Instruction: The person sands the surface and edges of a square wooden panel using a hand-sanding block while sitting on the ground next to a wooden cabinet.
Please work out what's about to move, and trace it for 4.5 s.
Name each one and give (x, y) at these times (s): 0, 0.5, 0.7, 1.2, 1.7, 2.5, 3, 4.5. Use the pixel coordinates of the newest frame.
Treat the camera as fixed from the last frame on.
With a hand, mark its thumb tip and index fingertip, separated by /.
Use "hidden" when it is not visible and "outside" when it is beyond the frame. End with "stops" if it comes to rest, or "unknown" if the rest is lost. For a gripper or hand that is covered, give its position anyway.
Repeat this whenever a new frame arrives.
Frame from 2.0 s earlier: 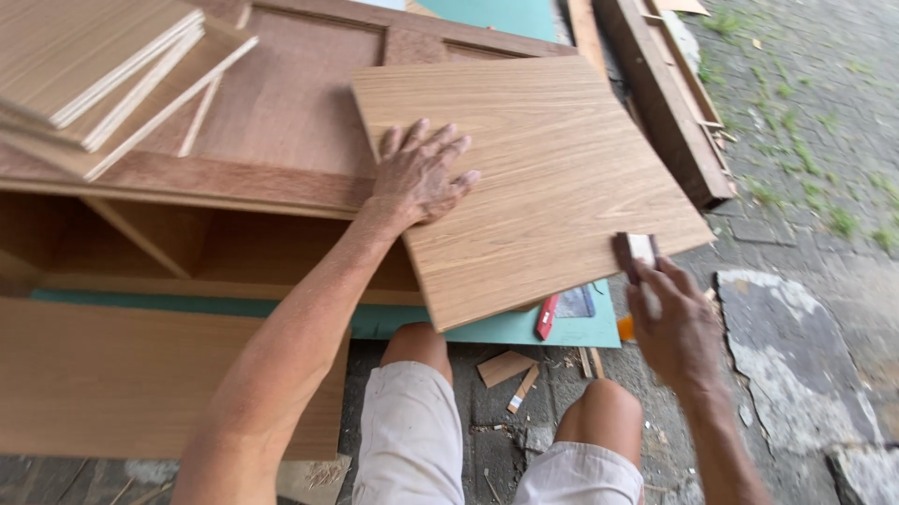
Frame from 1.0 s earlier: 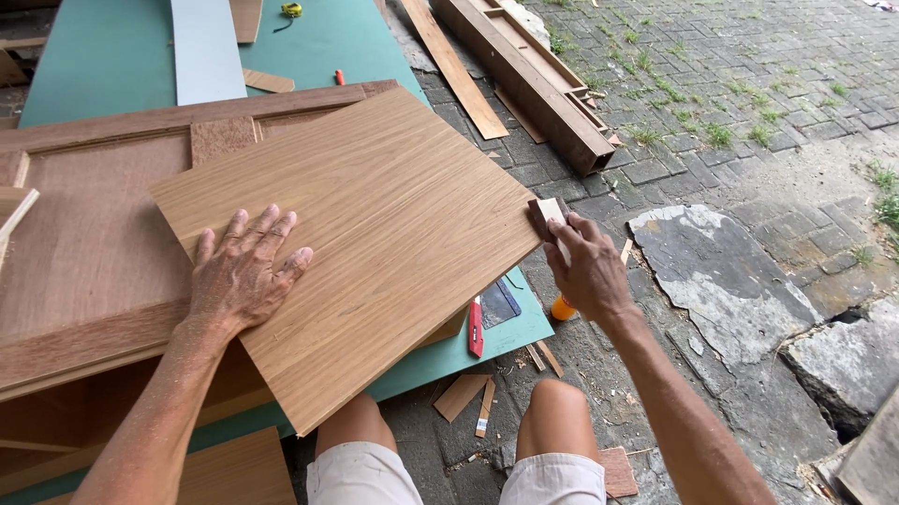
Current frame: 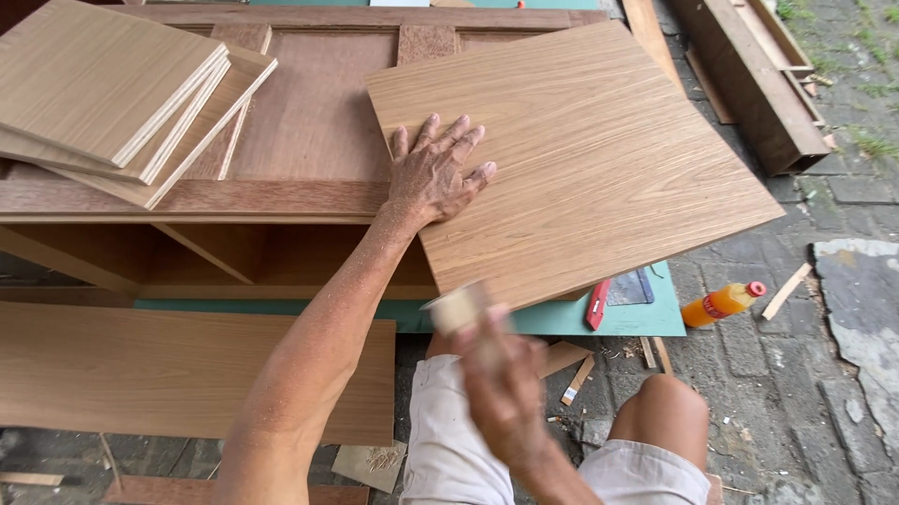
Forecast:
hand-sanding block: (464, 320) (511, 308) (577, 301) (492, 328) (499, 316) (593, 260) (605, 304) (694, 226)
right hand: (522, 345)/(508, 319) (522, 340)/(511, 326) (561, 350)/(574, 304) (489, 370)/(490, 326) (494, 361)/(497, 315) (574, 309)/(577, 275) (617, 332)/(610, 301) (661, 266)/(669, 232)

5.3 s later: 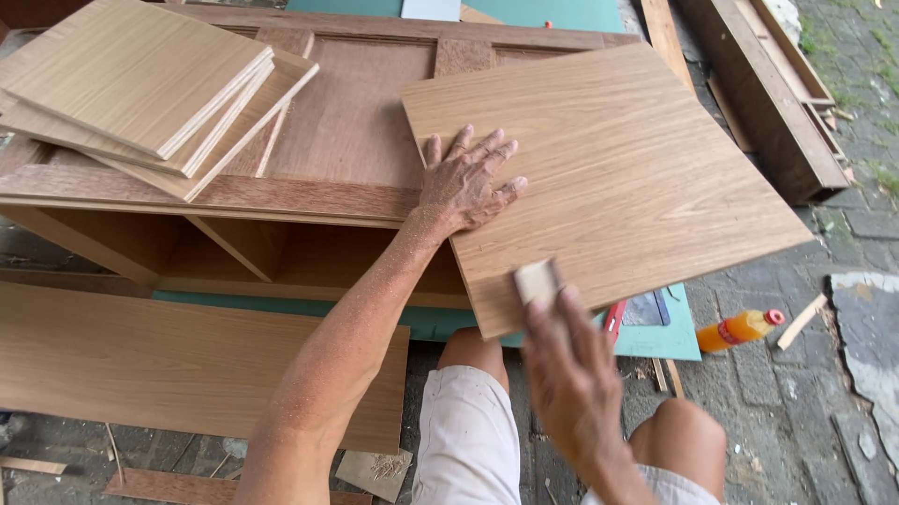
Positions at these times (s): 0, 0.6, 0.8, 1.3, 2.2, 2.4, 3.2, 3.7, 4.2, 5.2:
square wood-veneer panel: (590, 175) (590, 175) (590, 175) (590, 175) (590, 175) (590, 175) (590, 175) (590, 175) (591, 190) (550, 195)
hand-sanding block: (541, 295) (567, 340) (714, 273) (725, 273) (505, 343) (789, 234) (629, 411) (623, 416) (629, 422) (710, 319)
left hand: (524, 180)/(515, 143) (518, 187)/(511, 151) (519, 187)/(509, 154) (506, 187)/(500, 153) (509, 189)/(504, 150) (510, 184)/(503, 150) (499, 344)/(481, 337) (399, 317)/(395, 332) (527, 280)/(588, 255) (578, 283)/(638, 245)
right hand: (525, 349)/(534, 310) (556, 374)/(563, 343) (678, 310)/(705, 278) (701, 298)/(715, 275) (534, 364)/(522, 333) (772, 274)/(768, 242) (643, 411)/(635, 384) (632, 407)/(625, 381) (648, 410)/(649, 378) (723, 328)/(710, 295)

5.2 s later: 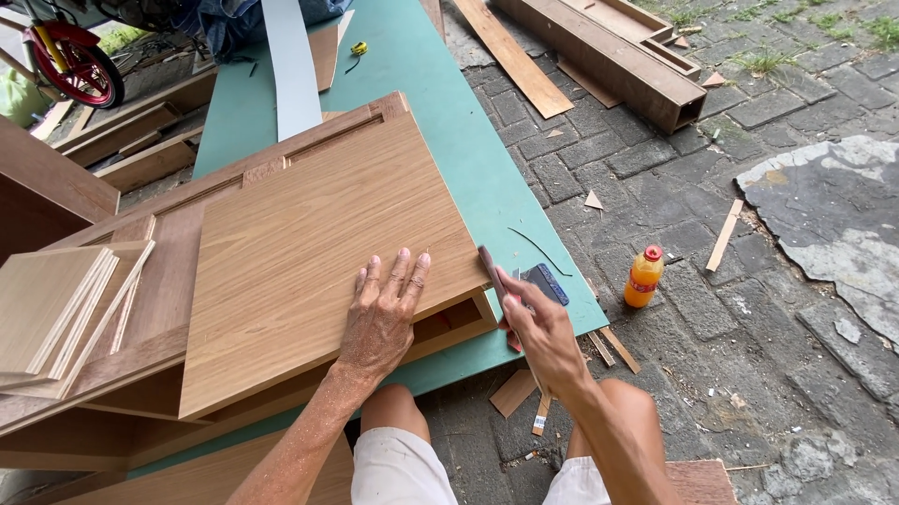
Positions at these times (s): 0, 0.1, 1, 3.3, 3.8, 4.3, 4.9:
square wood-veneer panel: (330, 255) (328, 251) (328, 251) outside (131, 166) (328, 225) (326, 224)
hand-sanding block: (503, 295) (501, 291) (500, 292) hidden hidden (566, 408) (562, 419)
left hand: (400, 312)/(424, 259) (396, 307)/(421, 253) (409, 292)/(429, 256) outside (106, 242)/(63, 218) (359, 270)/(366, 249) (352, 321)/(347, 293)

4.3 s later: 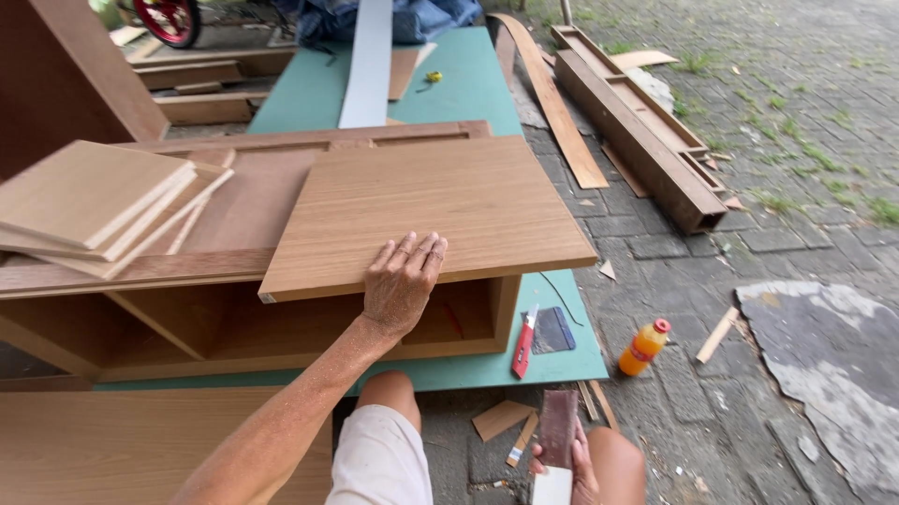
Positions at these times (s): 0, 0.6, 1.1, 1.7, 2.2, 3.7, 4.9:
square wood-veneer panel: (424, 208) (429, 205) (405, 202) (409, 205) (405, 204) (440, 208) (440, 208)
hand-sanding block: (556, 442) (549, 452) (486, 426) (500, 422) (470, 360) (421, 297) (541, 244)
left hand: (425, 256)/(439, 240) (407, 297)/(407, 273) (382, 400)/(394, 355) (348, 327)/(333, 297) (353, 296)/(360, 271) (418, 221)/(419, 197) (472, 294)/(453, 251)
right hand: (573, 442)/(568, 410) (567, 446)/(566, 418) (497, 461)/(499, 410) (509, 453)/(511, 410) (467, 393)/(472, 358) (412, 338)/(400, 306) (535, 270)/(528, 244)

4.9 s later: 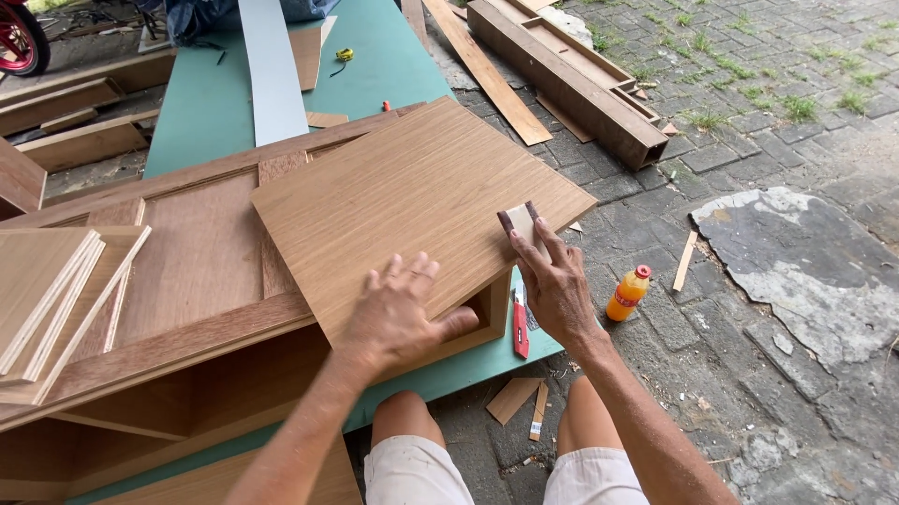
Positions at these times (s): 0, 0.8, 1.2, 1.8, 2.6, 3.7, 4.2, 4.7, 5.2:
hand-sanding block: (524, 231) (568, 202) (554, 239) (575, 260) (502, 269) (445, 257) (407, 367) (413, 298) (445, 322)
left hand: (469, 305)/(433, 259) (425, 302)/(445, 260) (425, 302)/(446, 259) (426, 309)/(449, 261) (432, 308)/(451, 259) (387, 245)/(386, 223) (388, 242)/(385, 219) (386, 244)/(386, 221) (386, 250)/(386, 226)
right hand: (524, 260)/(511, 234) (569, 240)/(556, 214) (566, 269)/(555, 246) (579, 285)/(569, 262) (523, 291)/(504, 268) (455, 303)/(437, 280) (432, 388)/(403, 359) (426, 354)/(401, 326) (463, 350)/(439, 322)

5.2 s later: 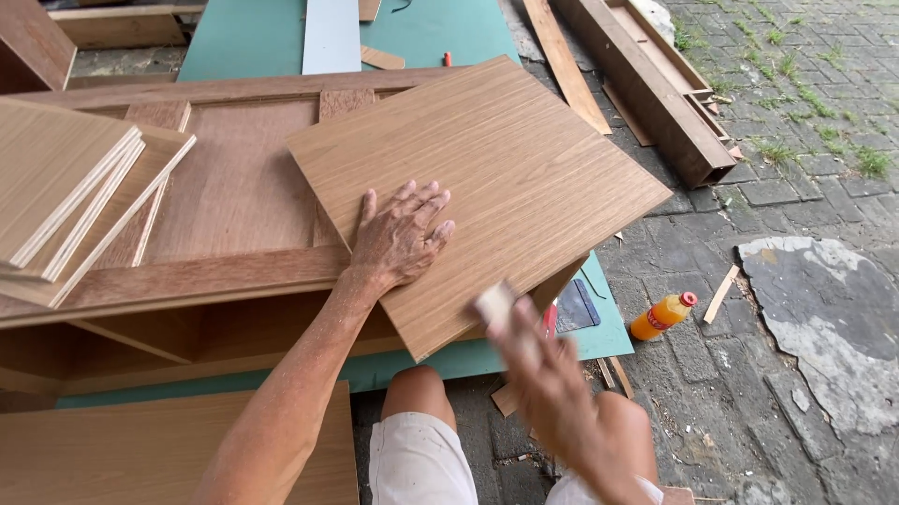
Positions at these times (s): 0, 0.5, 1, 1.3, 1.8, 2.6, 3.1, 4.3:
hand-sanding block: (500, 314) (583, 224) (618, 233) (590, 258) (552, 242) (448, 348) (540, 218) (370, 201)
red utility knife: (551, 318) (551, 318) (551, 318) (551, 318) (551, 318) (551, 318) (551, 318) (579, 313)
left hand: (445, 221)/(447, 194) (442, 222)/(441, 196) (442, 221)/(440, 196) (441, 219)/(440, 193) (446, 220)/(444, 193) (446, 211)/(448, 188) (527, 214)/(533, 187) (430, 204)/(407, 161)
right hand: (513, 347)/(495, 313) (581, 268)/(566, 244) (631, 253)/(618, 234) (610, 282)/(590, 265) (561, 276)/(541, 251) (466, 381)/(439, 342) (554, 254)/(553, 210) (568, 323)/(584, 311)

